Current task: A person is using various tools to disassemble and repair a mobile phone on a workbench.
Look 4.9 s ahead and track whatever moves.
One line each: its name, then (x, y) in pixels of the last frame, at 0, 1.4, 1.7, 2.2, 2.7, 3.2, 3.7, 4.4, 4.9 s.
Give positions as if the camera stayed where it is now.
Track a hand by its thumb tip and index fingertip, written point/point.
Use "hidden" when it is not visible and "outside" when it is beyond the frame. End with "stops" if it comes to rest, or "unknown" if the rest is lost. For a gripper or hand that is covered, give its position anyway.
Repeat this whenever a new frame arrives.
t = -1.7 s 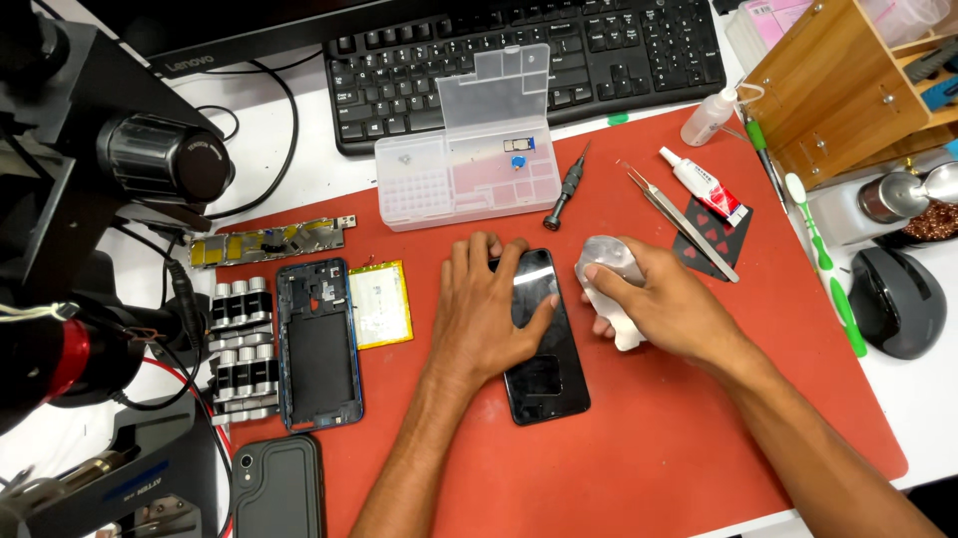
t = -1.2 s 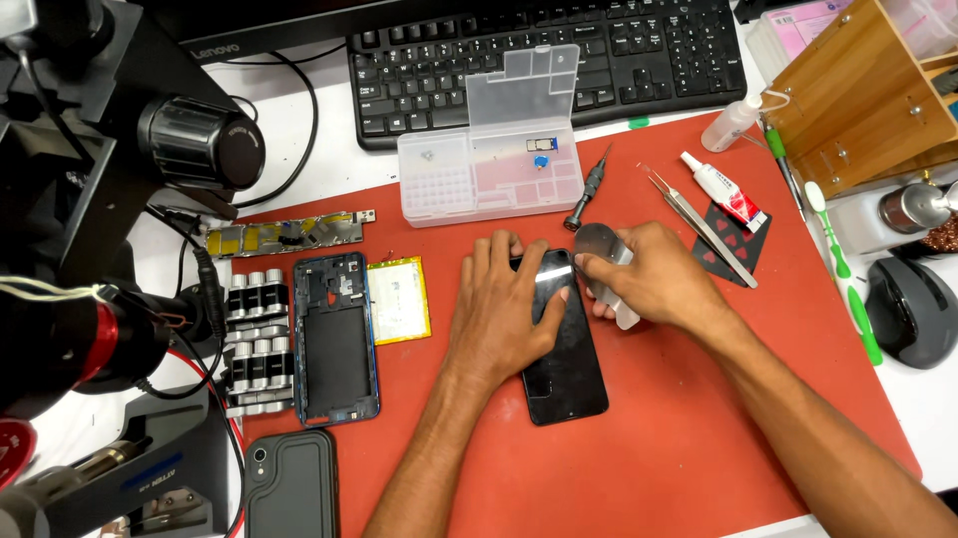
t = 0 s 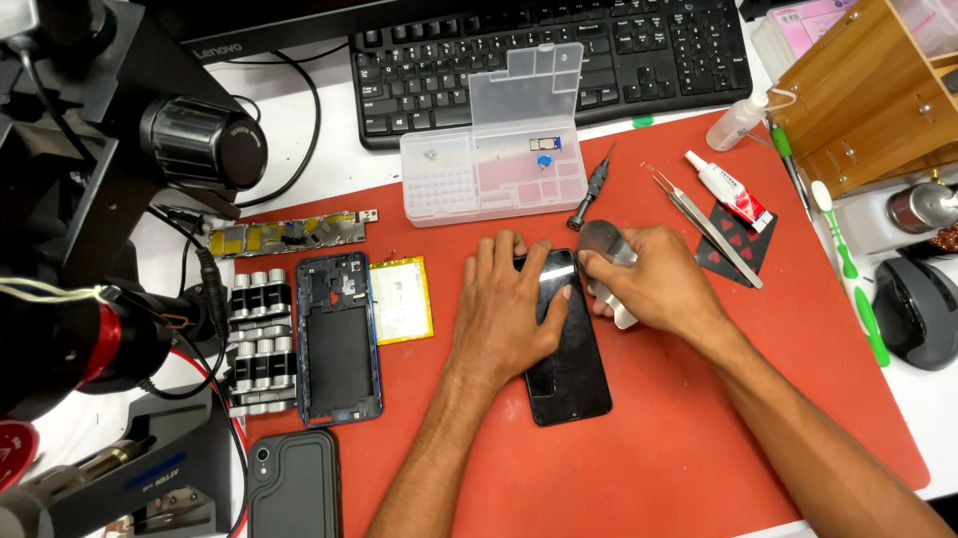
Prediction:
flat metal pry tool: (606, 260) (604, 262) (603, 263) (590, 257) (598, 300) (654, 376) (653, 305) (691, 299) (691, 299)
small plastic needle-tip bottle: (737, 124) (737, 124) (737, 124) (737, 124) (737, 124) (737, 124) (737, 124) (748, 111) (601, 220)
left hand: (563, 292)/(549, 251) (562, 291)/(549, 250) (562, 291)/(549, 250) (563, 289)/(552, 255) (566, 286)/(550, 261) (564, 283)/(544, 261) (519, 250)/(518, 260) (508, 241)/(492, 239) (602, 199)/(601, 172)
right hand: (579, 263)/(587, 283) (580, 267)/(585, 284) (580, 266)/(585, 287) (574, 281)/(598, 296) (590, 313)/(606, 343) (633, 371)/(653, 415) (642, 281)/(656, 264) (719, 130)/(773, 91) (577, 246)/(589, 192)

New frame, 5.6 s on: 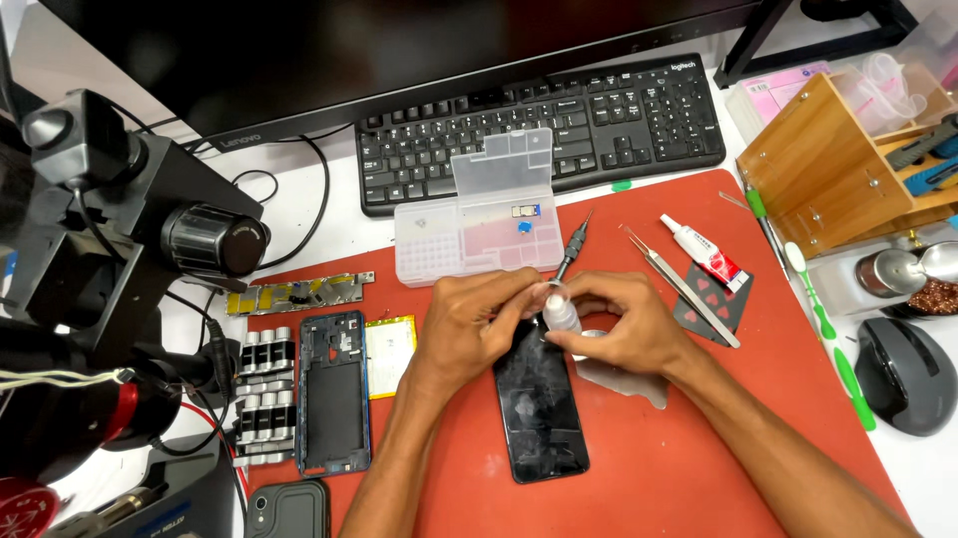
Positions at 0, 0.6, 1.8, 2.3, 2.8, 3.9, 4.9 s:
small plastic needle-tip bottle: (561, 314) (602, 320) (611, 321) (617, 351) (617, 356) (621, 395) (627, 384)
left hand: (537, 287)/(552, 285) (517, 287)/(499, 309) (524, 299)/(504, 314) stops
right hand: (550, 336)/(554, 304) (587, 341)/(583, 317) (593, 345)/(580, 318) (611, 383)/(597, 355) (612, 389)/(593, 363) (624, 436)/(599, 411) (628, 428)/(600, 398)

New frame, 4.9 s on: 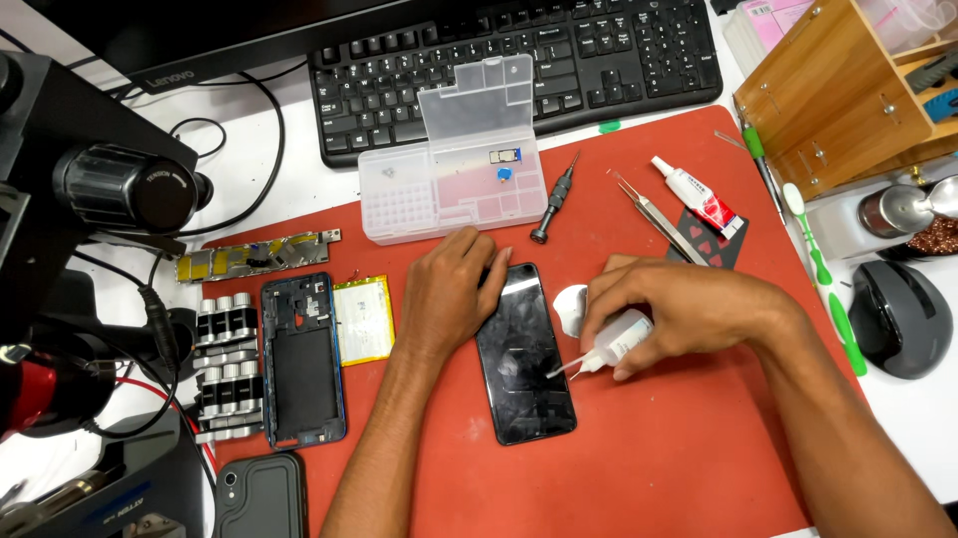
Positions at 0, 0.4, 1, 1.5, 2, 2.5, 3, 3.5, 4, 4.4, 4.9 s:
small plastic needle-tip bottle: (618, 339) (581, 293) (572, 297) (570, 303) (565, 274) stops
left hand: (507, 252)/(486, 272) (499, 240)/(496, 223) (523, 243)/(526, 220) (529, 255)/(528, 241) (512, 239)/(519, 241) (517, 242)/(532, 239) (517, 240)/(529, 240) (528, 233)/(537, 233) (534, 232)/(541, 229) (523, 234)/(525, 229) (526, 232)/(532, 232)
right hand: (619, 384)/(590, 354) (567, 315)/(557, 283) (551, 320)/(540, 290) (551, 327)/(535, 295) (551, 293)/(545, 254) (550, 291)/(542, 252) (548, 291)/(542, 254) (548, 286)/(549, 249) (544, 274)/(551, 240) stops

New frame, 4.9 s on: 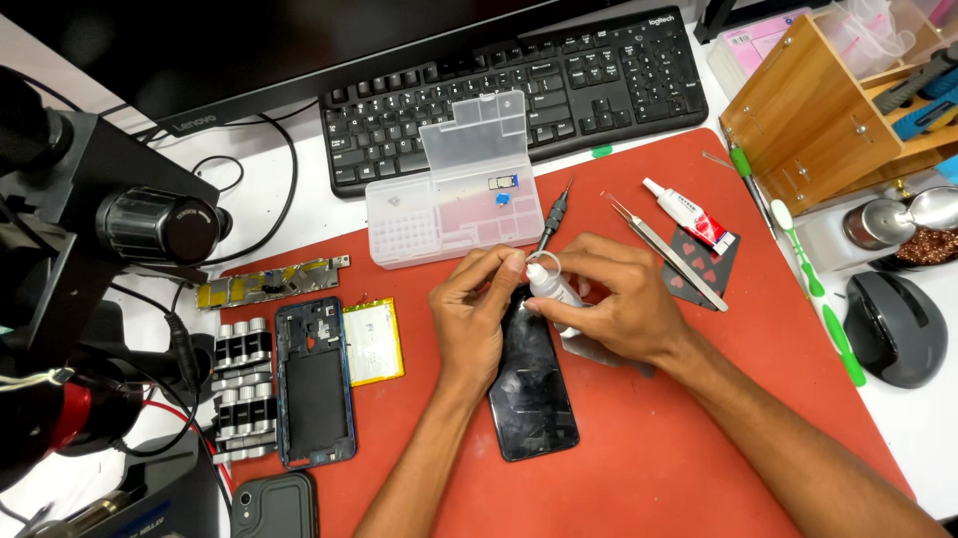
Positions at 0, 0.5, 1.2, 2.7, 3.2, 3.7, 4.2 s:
flat metal pry tool: (596, 350) (596, 350) (596, 350) (561, 275) (568, 279) (568, 280) (560, 289)
small plastic needle-tip bottle: (552, 290) (694, 161) (710, 147) (695, 154) stops
left hand: (518, 254)/(525, 254) (474, 251)/(469, 282) (463, 253)/(464, 276) (514, 276)/(486, 294) (508, 268)/(487, 300) (513, 270)/(512, 284) (509, 271)/(511, 289)
right hand: (536, 298)/(541, 268) (672, 175)/(704, 141) (681, 170)/(748, 110) (544, 265)/(548, 272) (546, 272)/(544, 279) (544, 276)/(539, 280) (539, 283)/(543, 299)

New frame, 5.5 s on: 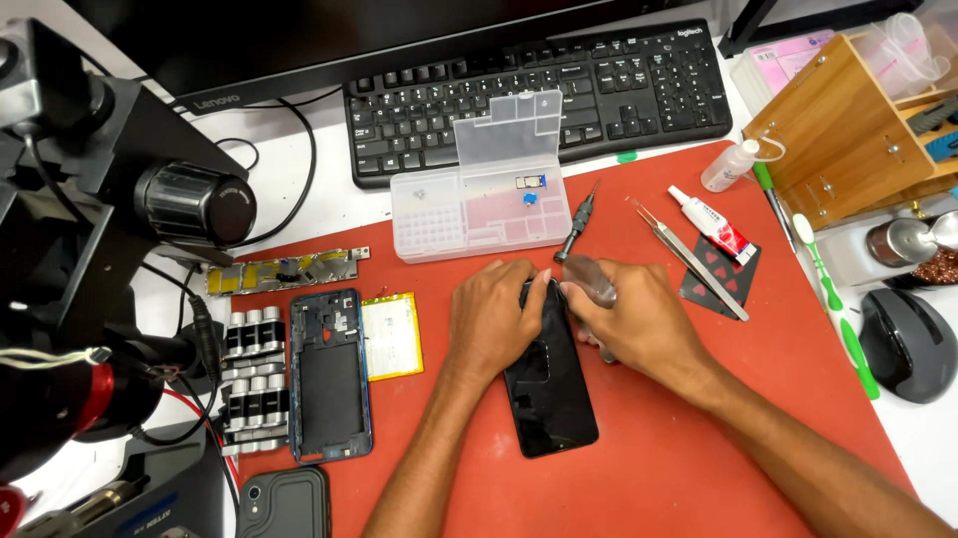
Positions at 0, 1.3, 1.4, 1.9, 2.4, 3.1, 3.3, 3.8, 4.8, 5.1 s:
flat metal pry tool: (590, 291) (591, 329) (592, 322) (587, 317) (585, 309) (589, 328) (602, 370) (614, 413) (602, 382) (599, 368)
right hand: (567, 292)/(575, 309) (576, 342)/(589, 365) (573, 330)/(589, 357) (569, 321)/(585, 346) (565, 305)/(581, 334) (570, 337)/(588, 360) (589, 373)/(614, 406) (595, 415)/(630, 449) (587, 382)/(622, 414) (581, 369)/(602, 402)

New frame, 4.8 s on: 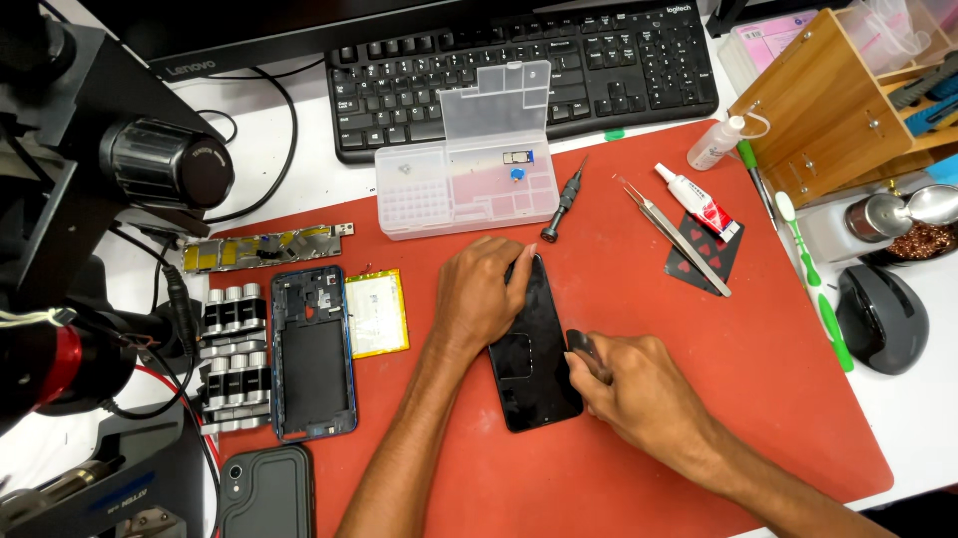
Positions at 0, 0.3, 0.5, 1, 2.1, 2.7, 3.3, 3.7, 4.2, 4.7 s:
flat metal pry tool: (588, 357) (586, 344) (584, 338) (584, 333) (569, 288) (557, 266) (580, 326) (612, 377) (605, 268) (611, 263)
left hand: (530, 248)/(514, 275) (532, 251)/(530, 261) (532, 252)/(527, 260) (532, 250)/(529, 261) (537, 254)/(534, 264) (535, 253)/(531, 262) (535, 251)/(533, 263) (530, 248)/(516, 274) (529, 243)/(525, 257) (538, 254)/(533, 258)
right hand: (574, 358)/(608, 389) (568, 345)/(589, 377) (568, 339)/(588, 371) (569, 337)/(585, 363) (561, 294)/(584, 318) (545, 272)/(555, 275) (563, 333)/(581, 361) (591, 370)/(624, 402) (577, 273)/(572, 272) (584, 263)/(577, 266)

